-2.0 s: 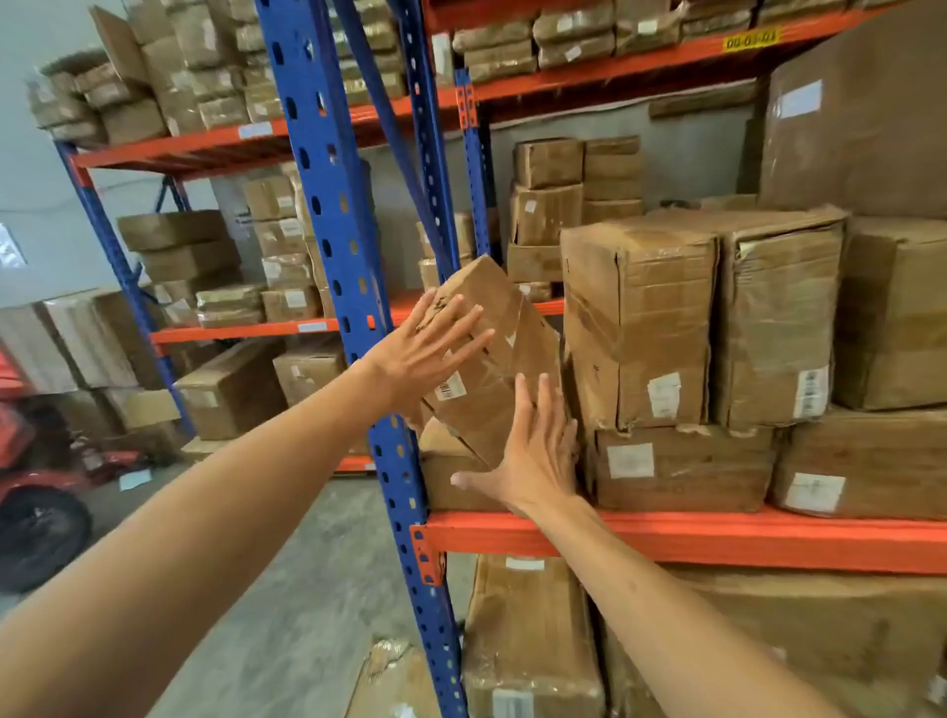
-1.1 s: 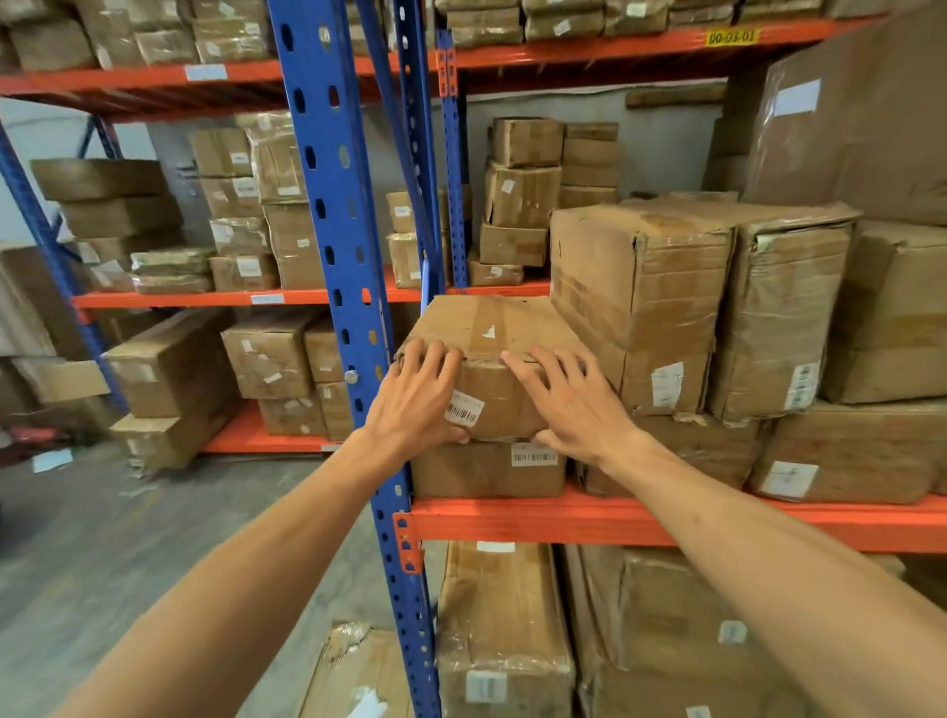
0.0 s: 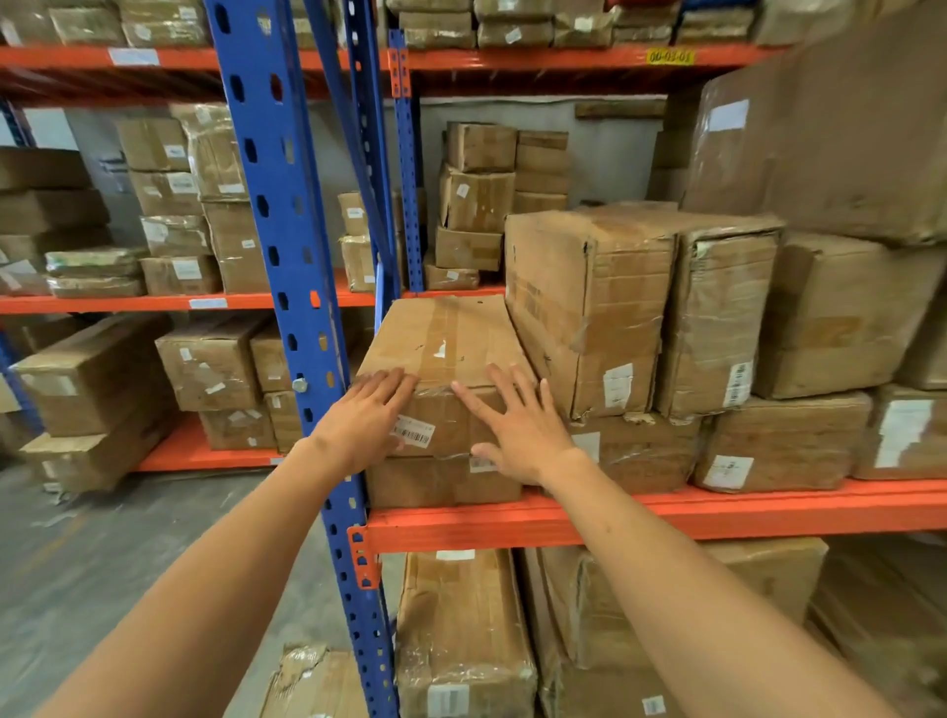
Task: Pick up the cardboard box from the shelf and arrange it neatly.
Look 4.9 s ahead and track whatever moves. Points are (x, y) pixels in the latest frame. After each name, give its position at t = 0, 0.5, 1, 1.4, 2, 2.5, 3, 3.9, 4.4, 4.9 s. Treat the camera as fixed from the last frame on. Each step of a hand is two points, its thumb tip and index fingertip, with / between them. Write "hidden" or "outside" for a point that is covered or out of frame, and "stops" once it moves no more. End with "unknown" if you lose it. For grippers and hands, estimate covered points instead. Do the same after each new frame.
cardboard box with slanted barcode label: (440, 382) (458, 405) stops
worn cardboard box with torn white label: (589, 308) (589, 308) (607, 315) (581, 317) (502, 312) (451, 316) (439, 320) (450, 307) stops
taped cardboard box with corner barcode: (718, 314) (718, 314) (718, 314) (718, 314) (718, 314) (718, 314) (718, 314) (710, 317) (687, 327) (636, 316)
left hand: (403, 436)/(410, 365) (550, 316)/(598, 209) (626, 308)/(674, 212) (582, 303)/(643, 223) (468, 350)/(451, 294) (401, 354)/(370, 302) (385, 351)/(400, 299) (740, 314)/(775, 201) (709, 313)/(761, 243) (638, 322)/(647, 263)
right hand: (472, 439)/(456, 374) (622, 371)/(682, 344) (649, 373)/(682, 358) (614, 372)/(660, 370) (536, 340)/(550, 288) (480, 348)/(490, 290) (471, 339)/(483, 283) (749, 385)/(789, 357) (711, 369)/(731, 342) (667, 368)/(700, 327)

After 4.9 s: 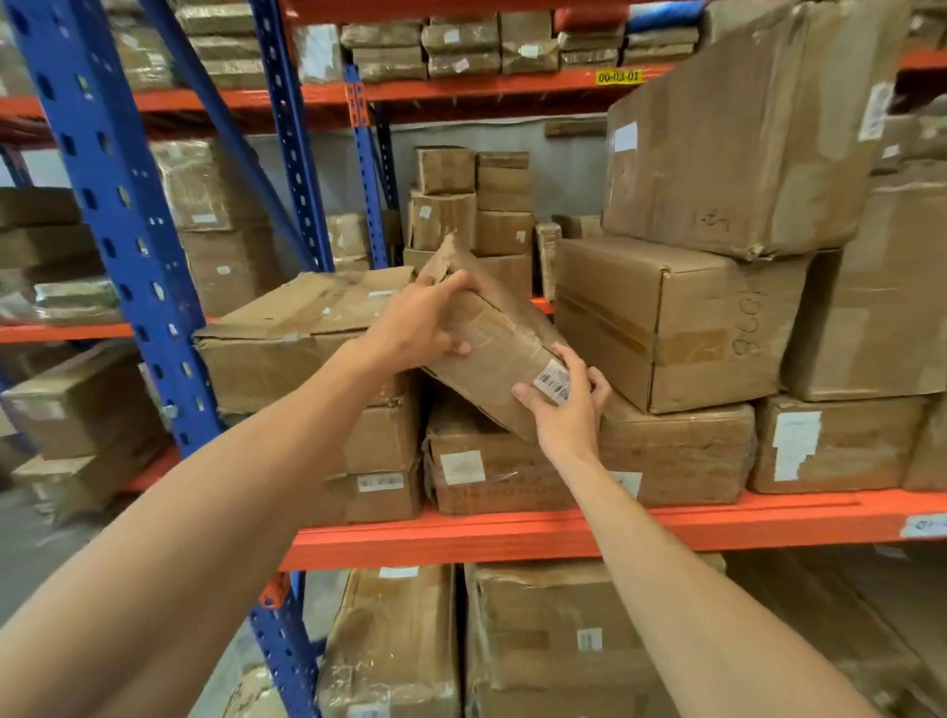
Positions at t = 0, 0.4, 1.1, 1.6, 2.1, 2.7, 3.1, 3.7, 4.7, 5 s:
taped cardboard box with corner barcode: (496, 340) (510, 352) (492, 365) (488, 369) (499, 389) stops
long cardboard box with small white labels: (747, 133) (747, 133) (747, 133) (747, 133) (747, 133) (747, 133) (753, 151) (714, 156) (488, 300) (487, 303)
left hand: (469, 348)/(476, 291) (470, 365)/(458, 320) (436, 386)/(483, 355) (448, 391)/(482, 352) (534, 325)/(550, 258) (822, 121)/outside (850, 117)/outside (785, 121)/(832, 3) (479, 318)/(450, 250) (468, 318)/(463, 254)
right hand: (514, 391)/(548, 350) (535, 380)/(556, 334) (529, 411)/(515, 360) (535, 418)/(519, 363) (679, 317)/(745, 265) (822, 200)/(908, 194) (797, 209)/(870, 176) (748, 214)/(830, 162) (554, 323)/(540, 251) (559, 326)/(528, 262)

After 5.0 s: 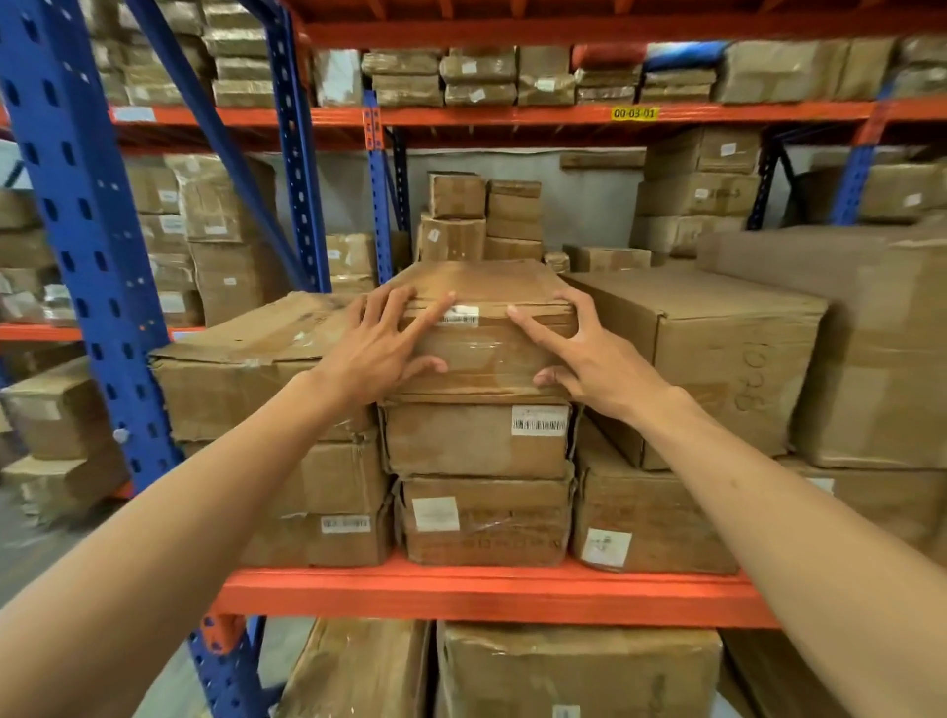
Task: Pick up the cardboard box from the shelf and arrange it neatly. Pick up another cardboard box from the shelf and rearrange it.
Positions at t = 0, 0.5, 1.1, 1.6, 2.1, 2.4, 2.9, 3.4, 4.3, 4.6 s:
long cardboard box with small white labels: (476, 338) (475, 334) (453, 332) stops
cardboard box marked 1028: (710, 363) (710, 363) (710, 363) (710, 375) (709, 355) (720, 340) (740, 363) (717, 387) (666, 379) (671, 378)
left hand: (447, 356)/(447, 287) (445, 368)/(444, 283) (712, 386)/(747, 284) (690, 389)/(727, 296) (695, 384)/(704, 305) (713, 394)/(683, 315) (753, 418)/(690, 345) (712, 408)/(674, 312) (644, 400)/(638, 299) (647, 397)/(647, 294)
right hand: (547, 370)/(514, 301) (532, 390)/(514, 313) (797, 423)/(840, 408) (759, 407)/(801, 388) (752, 379)/(803, 318) (772, 349)/(797, 276) (798, 339)/(792, 287) (744, 402)/(786, 303) (693, 431)/(707, 318) (701, 430)/(715, 320)

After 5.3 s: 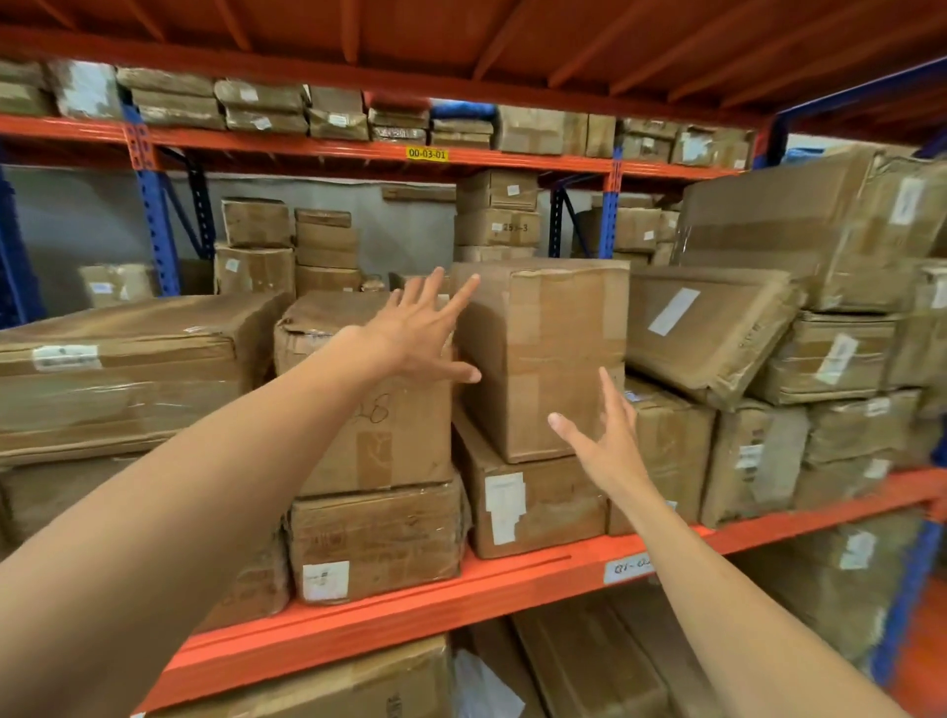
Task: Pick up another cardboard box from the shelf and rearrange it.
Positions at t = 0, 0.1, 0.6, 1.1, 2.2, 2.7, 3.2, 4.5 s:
large cardboard box marked 3503: (547, 355) (547, 355) (566, 355) (591, 380) (630, 398) (650, 354) (695, 307) (614, 417)
left hand: (479, 368)/(475, 269) (524, 358)/(519, 256) (556, 331)/(540, 264) (576, 352)/(558, 289) (629, 377)/(655, 255) (592, 309)/(629, 226) (594, 318)/(573, 232) (524, 468)/(484, 418)
right hand: (547, 414)/(599, 363) (568, 405)/(620, 352) (569, 397)/(627, 321) (590, 425)/(661, 345) (591, 519)/(697, 450) (647, 478)/(710, 370) (742, 406)/(745, 276) (655, 448)/(617, 359)

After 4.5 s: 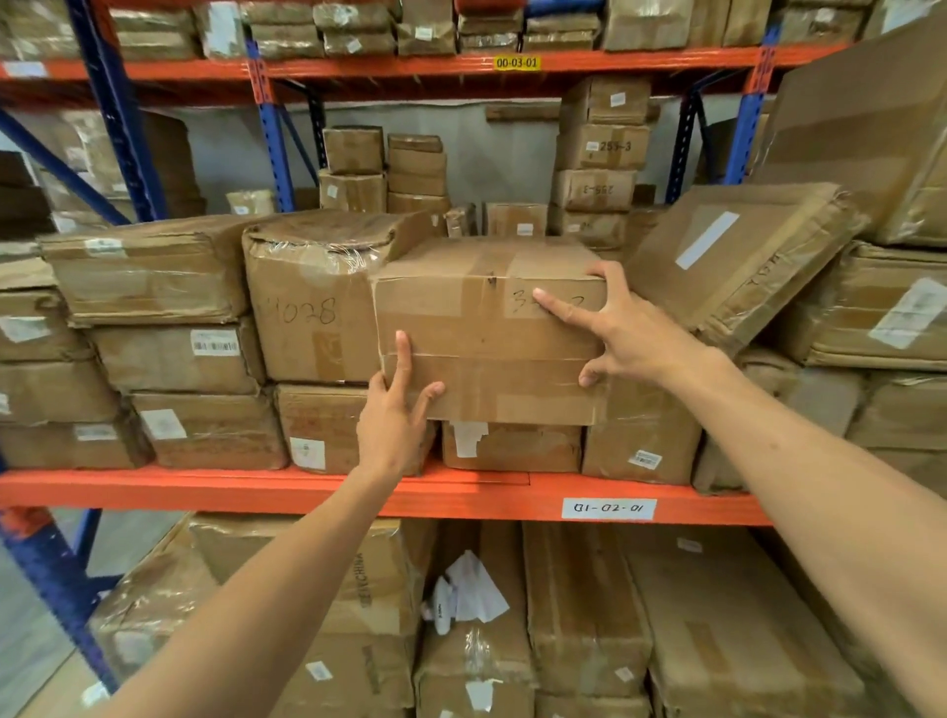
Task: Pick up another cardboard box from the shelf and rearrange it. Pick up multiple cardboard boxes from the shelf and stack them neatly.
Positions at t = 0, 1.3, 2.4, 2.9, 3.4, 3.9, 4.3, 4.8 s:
thin flat cardboard box with white strip label: (740, 259) (740, 259) (785, 260) (657, 155) (473, 226) (466, 234) (478, 232) (494, 229)
left hand: (440, 383)/(403, 330) (464, 347)/(469, 299) (804, 264)/(874, 217) (654, 133)/(650, 89) (435, 235)/(418, 223) (426, 246)/(411, 219) (445, 244)/(426, 206) (725, 189)/(722, 123)
right hand: (584, 384)/(533, 282) (555, 357)/(546, 277) (733, 300)/(805, 291) (675, 219)/(701, 156) (525, 237)/(481, 219) (520, 247)/(479, 231) (540, 269)/(529, 214) outside

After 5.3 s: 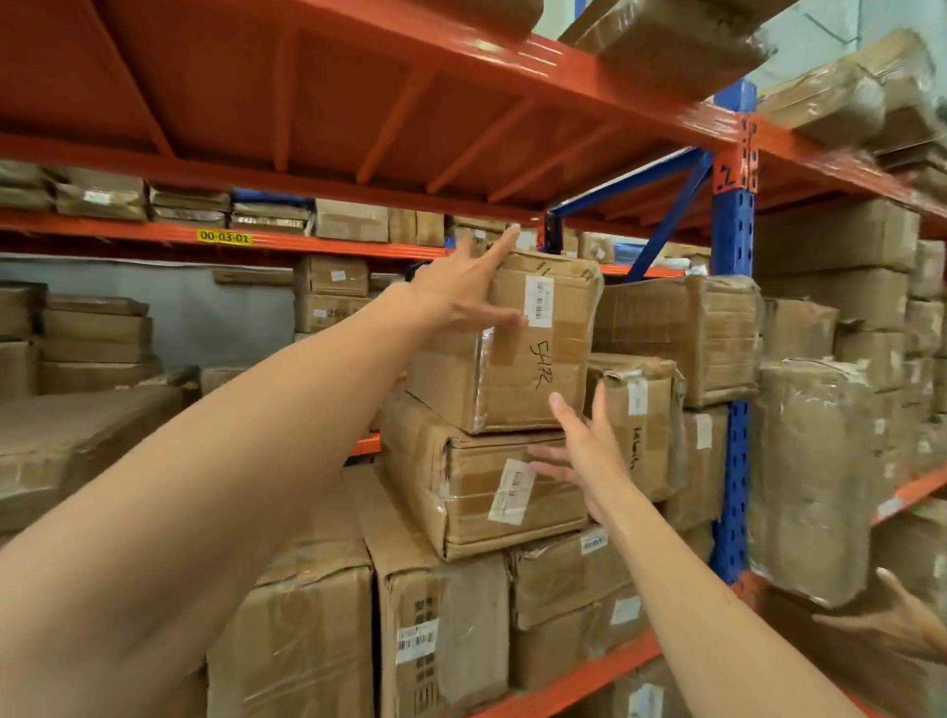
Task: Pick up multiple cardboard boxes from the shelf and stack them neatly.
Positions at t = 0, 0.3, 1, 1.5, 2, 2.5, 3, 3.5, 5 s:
cardboard box marked 5472: (503, 340) (512, 345) (537, 351) (518, 329) (330, 339) (341, 455) (315, 484) (300, 483) (328, 485)
left hand: (528, 323)/(517, 225) (549, 335)/(526, 260) (567, 335)/(613, 245) (508, 303)/(543, 219) (258, 377)/(219, 291) (282, 513)/(249, 451) (262, 556)/(263, 451) (252, 553)/(254, 447) (481, 573)/(514, 432)
right hand: (545, 394)/(600, 378) (532, 390)/(591, 369) (498, 430)/(629, 391) (489, 414)/(592, 346) (374, 418)/(376, 319) (397, 489)/(361, 418) (383, 506)/(328, 456) (377, 506)/(320, 460) (555, 503)/(600, 462)

